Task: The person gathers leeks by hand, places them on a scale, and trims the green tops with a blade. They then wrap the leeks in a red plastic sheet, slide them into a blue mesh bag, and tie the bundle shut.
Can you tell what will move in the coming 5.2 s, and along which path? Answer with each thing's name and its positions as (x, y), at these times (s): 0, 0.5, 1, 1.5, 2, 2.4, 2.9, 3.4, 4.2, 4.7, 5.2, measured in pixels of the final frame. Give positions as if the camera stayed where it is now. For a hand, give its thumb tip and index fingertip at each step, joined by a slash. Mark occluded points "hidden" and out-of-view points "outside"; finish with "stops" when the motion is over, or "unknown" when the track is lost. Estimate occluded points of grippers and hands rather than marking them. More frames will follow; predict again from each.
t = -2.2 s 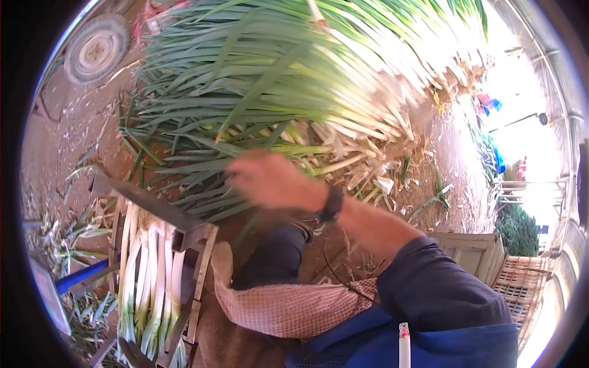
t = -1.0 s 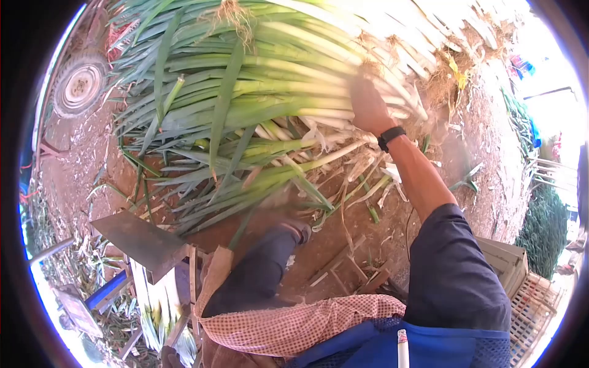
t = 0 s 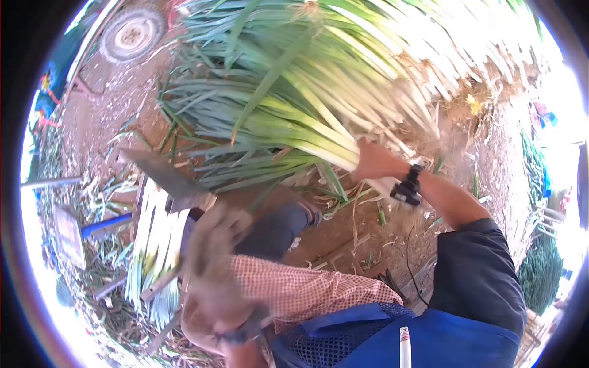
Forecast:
bunch of leeks: (308, 133) (286, 184) (308, 209) (335, 208) (334, 216) (326, 221) (300, 277) (82, 324) (157, 261) (161, 257) (162, 245)
left hand: (237, 239)/(219, 212) (295, 186)/(310, 191) (274, 190)/(257, 178) (301, 236)/(286, 221) (339, 340)/(342, 337) (313, 312)/(300, 284) (203, 263)/(269, 211) unknown
right hand: (357, 176)/(364, 149) (327, 251)/(318, 244) (369, 283)/(343, 265) (383, 254)/(363, 257) (376, 259)/(364, 257) (375, 275)/(362, 273) outside/(375, 349) (138, 324)/(99, 299) (170, 244)/(155, 242) (177, 231)/(165, 233) (159, 239)/(154, 234)

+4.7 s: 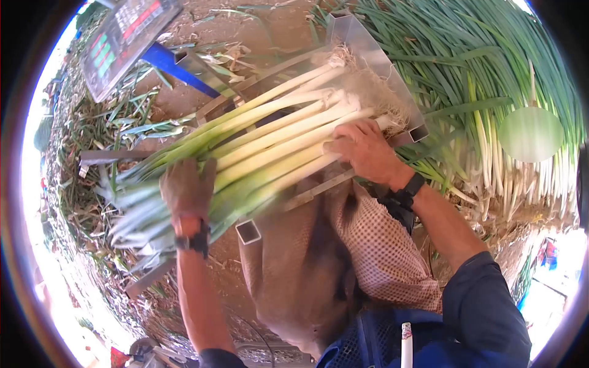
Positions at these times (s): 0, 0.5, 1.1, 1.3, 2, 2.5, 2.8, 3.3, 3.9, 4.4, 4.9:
bunch of leeks: (258, 166) (266, 151) (261, 151) (256, 156) (256, 156) (256, 156) (256, 156) (256, 156) (256, 156) hidden hidden
bunch of leeks: hidden hidden (432, 165) (432, 165) (420, 167) (445, 189) (449, 212) (439, 209) (478, 219) (525, 142) (228, 141)
left hand: (212, 161)/(197, 168) (209, 156)/(202, 160) (199, 164)/(190, 156) (195, 167)/(185, 159) (162, 239)/(151, 225) (466, 223)/(456, 218) (456, 215)/(456, 216) (457, 218)/(454, 210) (484, 207)/(482, 202) unknown
right hand: (345, 154)/(330, 146) (321, 146)/(317, 135) (333, 132)/(330, 130) (425, 186)/(422, 178) (448, 194)/(451, 184) (463, 218)/(455, 214) (480, 252)/(471, 255) (524, 238)/(525, 233) (486, 293)/(490, 264) (522, 265)/(547, 227) (317, 106)/(289, 92)

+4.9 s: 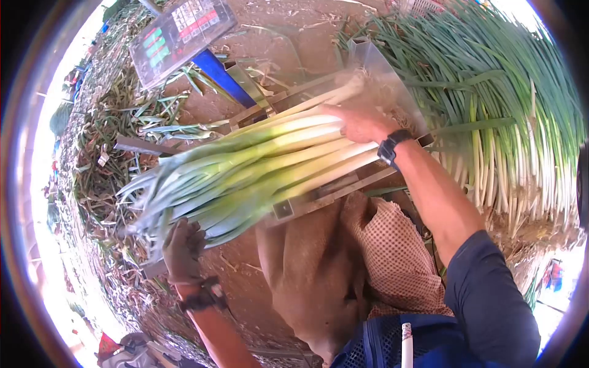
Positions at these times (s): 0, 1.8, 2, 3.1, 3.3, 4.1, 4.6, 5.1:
bunch of leeks: hidden (478, 174) (477, 188) (462, 190) (470, 189) (529, 179) (197, 121) (267, 124)
left hand: (182, 218)/(185, 213) (476, 205)/(470, 194) (473, 192)/(472, 195) (457, 214)/(451, 215) (473, 213)/(468, 221) unknown
right hand: (341, 120)/(319, 106) (477, 210)/(477, 202) (487, 232)/(479, 225) (471, 235)/(467, 226) (465, 247)/(467, 232) (505, 286)/(519, 257) (327, 87)/(287, 68) (342, 107)/(317, 98)

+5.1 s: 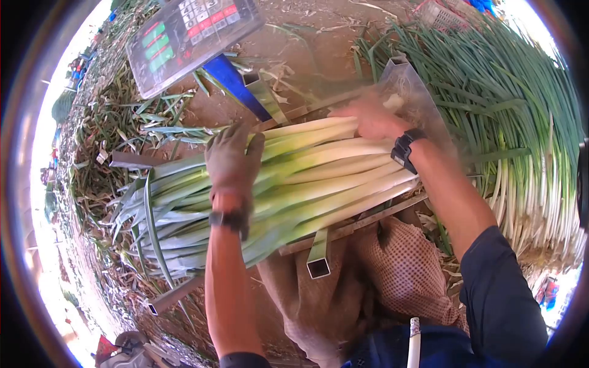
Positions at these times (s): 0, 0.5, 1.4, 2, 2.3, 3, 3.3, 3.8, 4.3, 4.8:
bunch of leeks: hidden hidden (449, 176) (455, 171) (461, 171) (486, 233) (491, 252) (501, 249) (452, 298) (271, 158)
left hand: (254, 138)/(245, 128) (237, 146)/(237, 146) (352, 165)/(333, 148) (403, 195)/(393, 180) (416, 190)/(406, 185) (500, 248)/(499, 246) (509, 269)/(506, 265) (530, 262)/(529, 256) unknown
right hand: (358, 127)/(333, 115) (337, 123)/(325, 115) (456, 200)/(458, 200) (461, 188)/(464, 191) (468, 190)/(467, 198) (498, 282)/(487, 288) (490, 322)/(483, 313) (484, 337)/(499, 314) (533, 265)/(562, 235) (365, 161)/(346, 141)

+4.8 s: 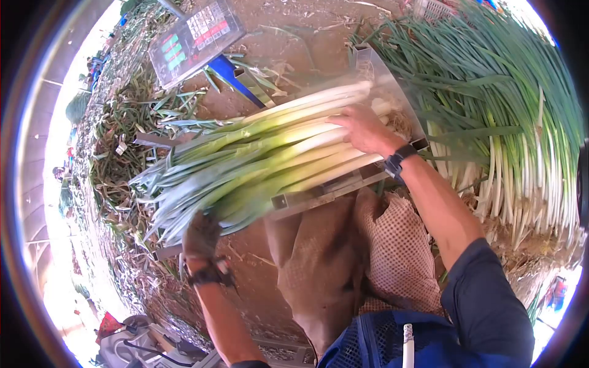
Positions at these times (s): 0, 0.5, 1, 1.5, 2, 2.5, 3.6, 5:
bunch of leeks: (267, 138) (264, 135) (263, 148) (260, 157) (254, 154) (254, 154) hidden hidden
left hand: (193, 211)/(199, 210) (257, 153)/(251, 156) (244, 158)/(239, 156) (218, 196)/(211, 190) (166, 167)/(163, 173) (227, 150)/(217, 149) (235, 153)/(221, 154) (330, 311)/(321, 292)
right hand: (345, 136)/(327, 119) (346, 153)/(340, 135) (337, 154)/(336, 140) (335, 154)/(335, 141) (332, 154)/(334, 135) (333, 149)/(333, 133) (313, 137)/(314, 140) (539, 290)/(533, 294)

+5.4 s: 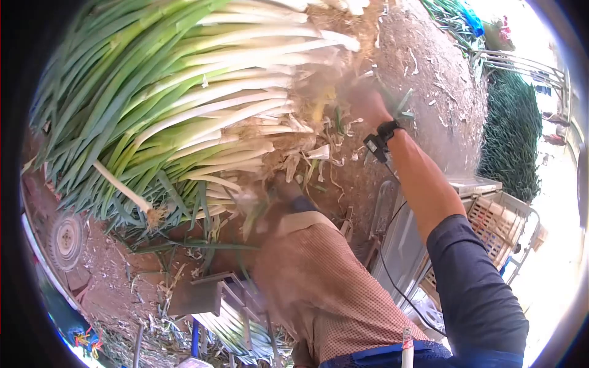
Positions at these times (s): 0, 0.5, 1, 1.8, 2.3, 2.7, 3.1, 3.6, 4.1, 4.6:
left hand: (302, 327)/(297, 327) (316, 338)/(311, 338) (317, 336)/(315, 334) outside outside outside outside outside outside outside
right hand: (346, 95)/(347, 94) (359, 74)/(359, 71) (389, 121)/(391, 120) outside outside outside outside outside outside outside

